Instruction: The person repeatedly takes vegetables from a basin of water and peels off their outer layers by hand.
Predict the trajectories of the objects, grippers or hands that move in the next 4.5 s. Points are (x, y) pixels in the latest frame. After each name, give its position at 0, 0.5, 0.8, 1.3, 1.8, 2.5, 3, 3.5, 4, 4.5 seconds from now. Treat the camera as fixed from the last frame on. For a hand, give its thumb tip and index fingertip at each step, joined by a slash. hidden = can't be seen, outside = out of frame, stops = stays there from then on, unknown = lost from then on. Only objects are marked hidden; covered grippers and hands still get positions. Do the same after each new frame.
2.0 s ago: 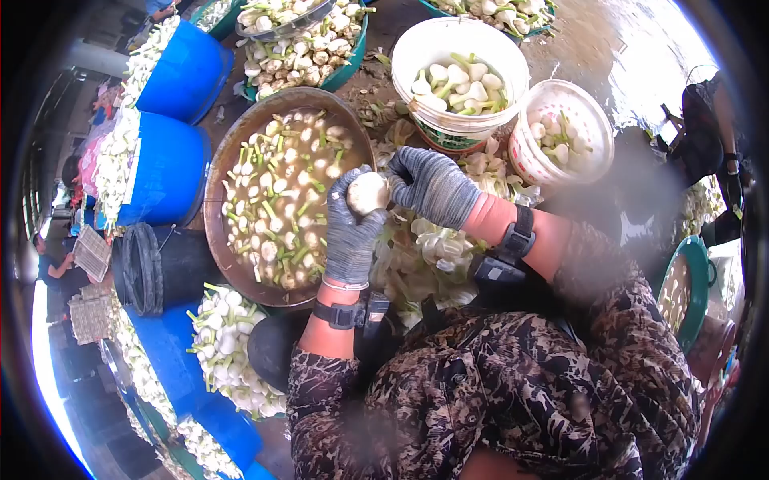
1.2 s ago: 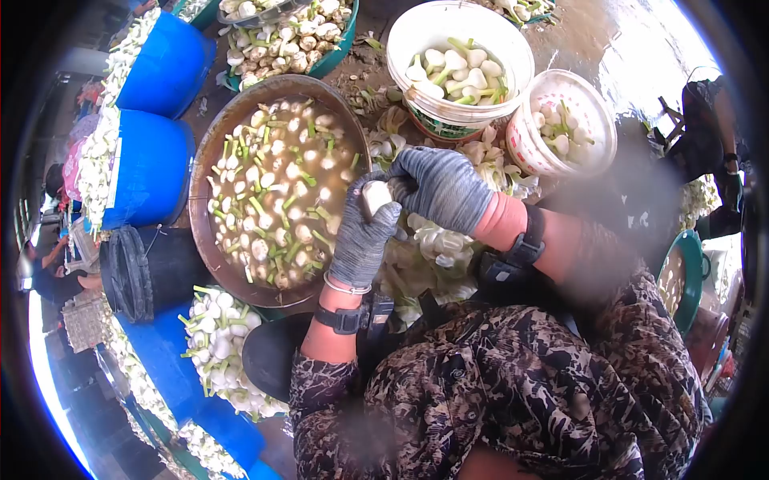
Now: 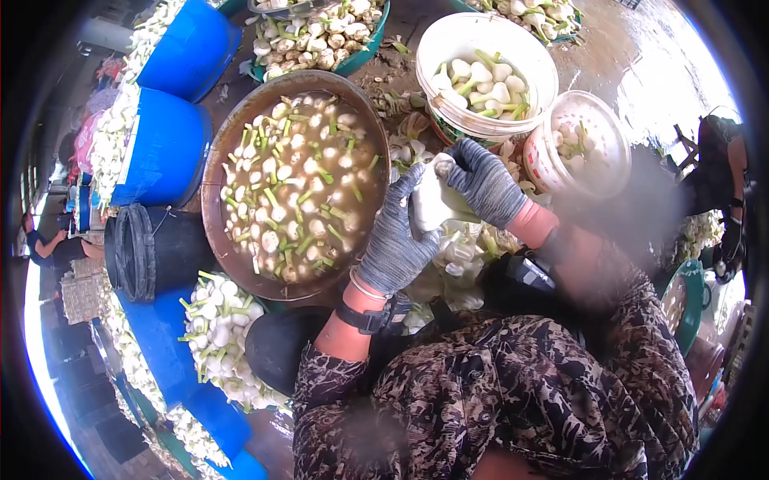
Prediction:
white garlic bulb with green stem: (433, 198) (392, 198) (424, 84) hidden hidden hidden hidden hidden hidden hidden
white garlic bulb with green stem: hidden hidden hidden hidden (378, 169) (400, 188) (382, 176) (391, 181) (403, 194) (406, 199)
left hand: (431, 223)/(418, 167) (379, 187)/(387, 179) (414, 104)/(421, 96) (360, 170)/(364, 183) (382, 176)/(366, 155) (418, 200)/(387, 172) (394, 185)/(369, 160) (395, 195)/(382, 166) (413, 208)/(395, 172) (418, 213)/(402, 175)
right hand: (437, 167)/(446, 164) (434, 210)/(443, 203) (439, 238)/(437, 230) (441, 241)/(445, 228) (420, 174)/(425, 170) (419, 184)/(427, 183) (444, 151)/(446, 142) (451, 135)/(453, 128) (423, 184)/(428, 184) (418, 185)/(422, 179)

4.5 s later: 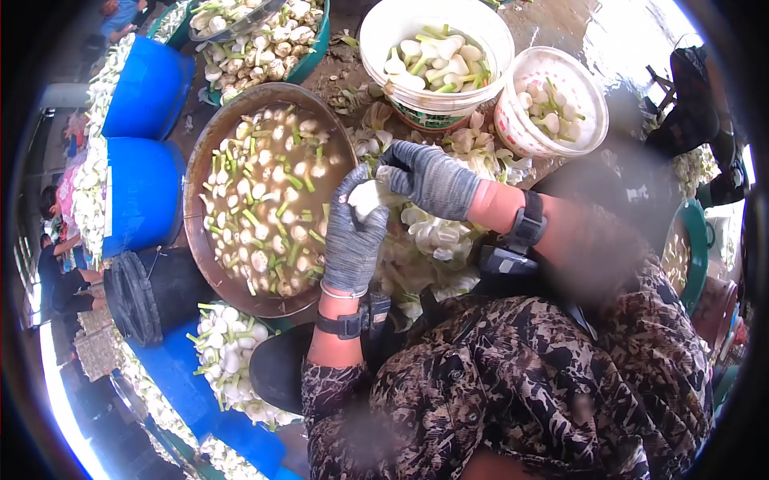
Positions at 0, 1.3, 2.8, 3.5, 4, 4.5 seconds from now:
white garlic bulb with green stem: hidden hidden (312, 204) (354, 200) (334, 201) (342, 197)
left hand: (384, 209)/(360, 173) (352, 153)/(334, 144) (314, 210)/(309, 196) (371, 210)/(345, 191) (327, 216)/(323, 180) (358, 200)/(334, 182)
right hand: (379, 180)/(383, 172) (422, 229)/(421, 218) (381, 211)/(383, 200) (379, 182)/(384, 174) (395, 122)/(400, 118) (373, 190)/(375, 175)

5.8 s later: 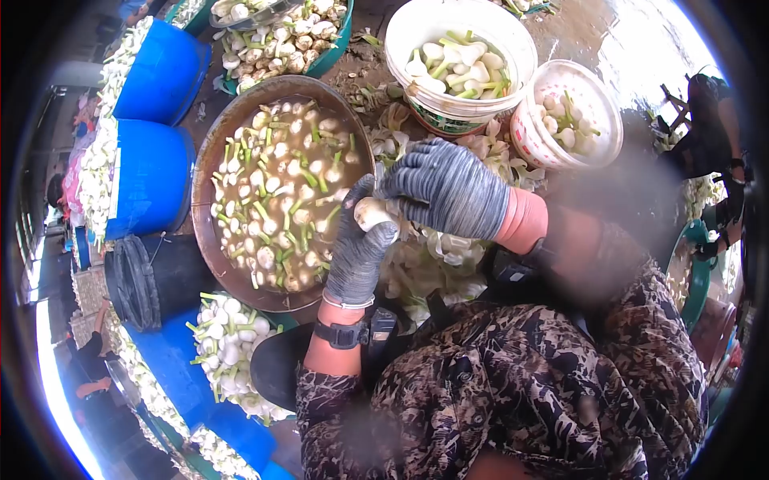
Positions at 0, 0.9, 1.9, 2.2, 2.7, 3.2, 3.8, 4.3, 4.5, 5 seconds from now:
white garlic bulb with green stem: hidden hidden hidden (355, 202) (372, 190) (364, 193) (381, 191) (375, 196) (382, 198) (381, 213)
left hand: (387, 219)/(367, 179) (400, 221)/(379, 188) (319, 187)/(316, 181) (360, 200)/(353, 193) (374, 212)/(351, 167) (357, 204)/(349, 179) (378, 204)/(362, 177) (377, 208)/(358, 183) (371, 216)/(364, 179) (389, 224)/(377, 178)
right hand: (404, 199)/(392, 183) (397, 195)/(402, 186) (438, 241)/(442, 226) (433, 241)/(436, 224) (377, 205)/(374, 190) (398, 196)/(385, 160) (419, 142)/(424, 137) (398, 195)/(408, 184) (424, 159)/(430, 148) (408, 206)/(409, 194)

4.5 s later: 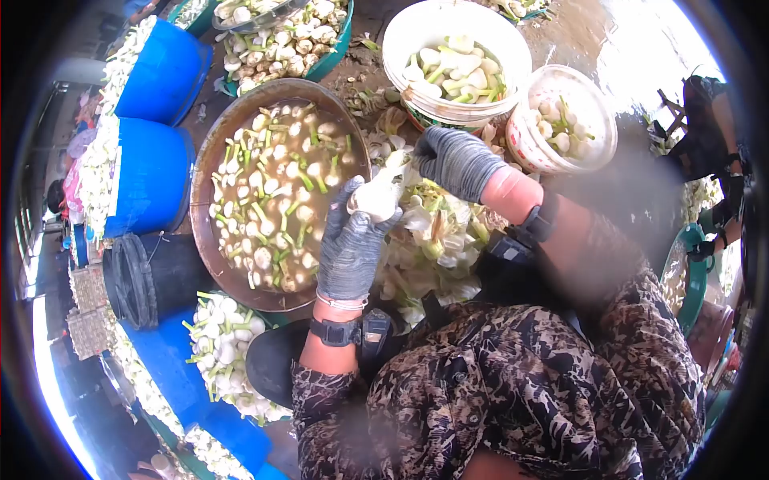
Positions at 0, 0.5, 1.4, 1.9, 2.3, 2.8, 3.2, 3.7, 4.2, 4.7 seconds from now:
white garlic bulb with green stem: (375, 198) (374, 213) (388, 219) (385, 210) (518, 96) hidden hidden hidden hidden hidden
large white garlic bulb with green stem: hidden hidden hidden hidden hidden hidden (331, 188) (370, 195) (354, 191) (348, 199)
left hand: (363, 214)/(358, 180) (381, 223)/(371, 179) (408, 243)/(373, 177) (393, 216)/(379, 179) (464, 125)/(424, 83) (327, 207)/(324, 215) (324, 189)/(320, 174) (376, 209)/(355, 179) (355, 203)/(336, 179) (324, 210)/(334, 173)
right hand: (417, 161)/(423, 151) (400, 206)/(401, 194) (385, 195)/(393, 189) (416, 148)/(420, 146) (411, 225)/(401, 218) (422, 238)/(422, 223) (390, 196)/(396, 193) (392, 179)/(399, 171) (391, 174)/(394, 161) (428, 128)/(432, 122)

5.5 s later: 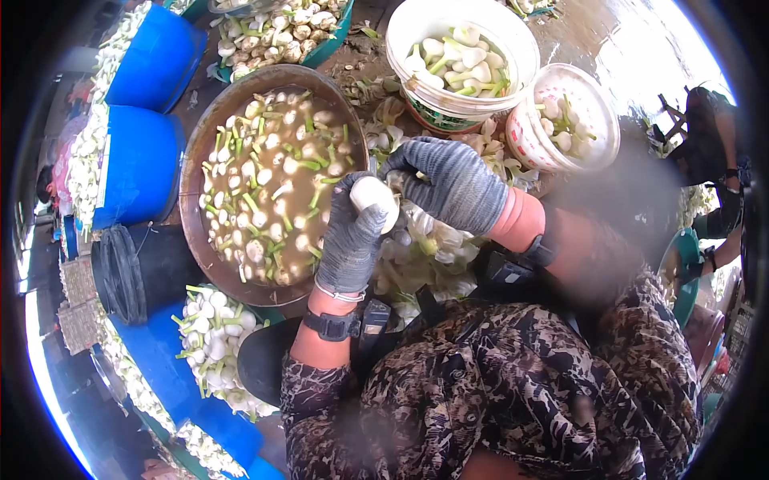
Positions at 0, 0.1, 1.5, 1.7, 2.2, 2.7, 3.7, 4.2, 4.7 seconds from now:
large white garlic bulb with green stem: (374, 202) (369, 195) (367, 206) (372, 205) (382, 215) (385, 203) (363, 131) (466, 37) (466, 37)
left hand: (381, 206)/(377, 184) (391, 207)/(364, 179) (381, 222)/(356, 184) (385, 218)/(366, 183) (408, 239)/(381, 186) (405, 229)/(378, 188) (349, 127)/(360, 111) (293, 152)/(298, 157) (318, 151)/(331, 158)
right hand: (396, 184)/(401, 172) (398, 190)/(398, 176) (398, 182)/(399, 161) (400, 201)/(405, 183) (396, 182)/(404, 182) (393, 191)/(406, 181) (441, 206)/(439, 206) (427, 217)/(439, 210) (415, 196)/(412, 176)

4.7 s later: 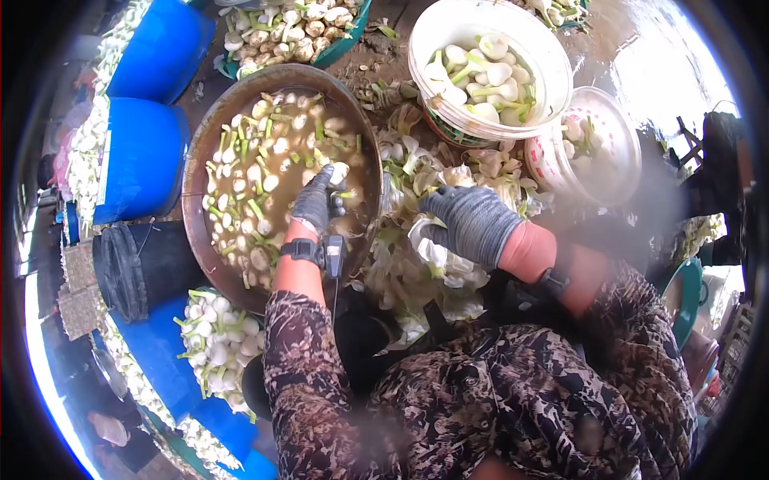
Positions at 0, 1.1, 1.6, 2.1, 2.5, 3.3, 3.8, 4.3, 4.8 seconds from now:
white garlic bulb with green stem: (336, 174) (393, 223) (399, 222) (378, 239) (392, 250) (411, 250) (409, 216) (409, 181) hidden
left hand: (329, 165)/(342, 173) (398, 229)/(389, 203) (398, 238)/(397, 200) (362, 240)/(371, 212) (405, 262)/(403, 220) (422, 262)/(391, 199) (412, 236)/(405, 206) (387, 177)/(404, 166) (429, 126)/(427, 115)
right hand: (432, 231)/(430, 207) (419, 214)/(428, 202) (425, 215)/(437, 203) (449, 171)/(448, 154) (412, 239)/(423, 230) (412, 239)/(421, 231) (422, 227)/(429, 220) (459, 246)/(460, 234) (447, 273)/(442, 257)

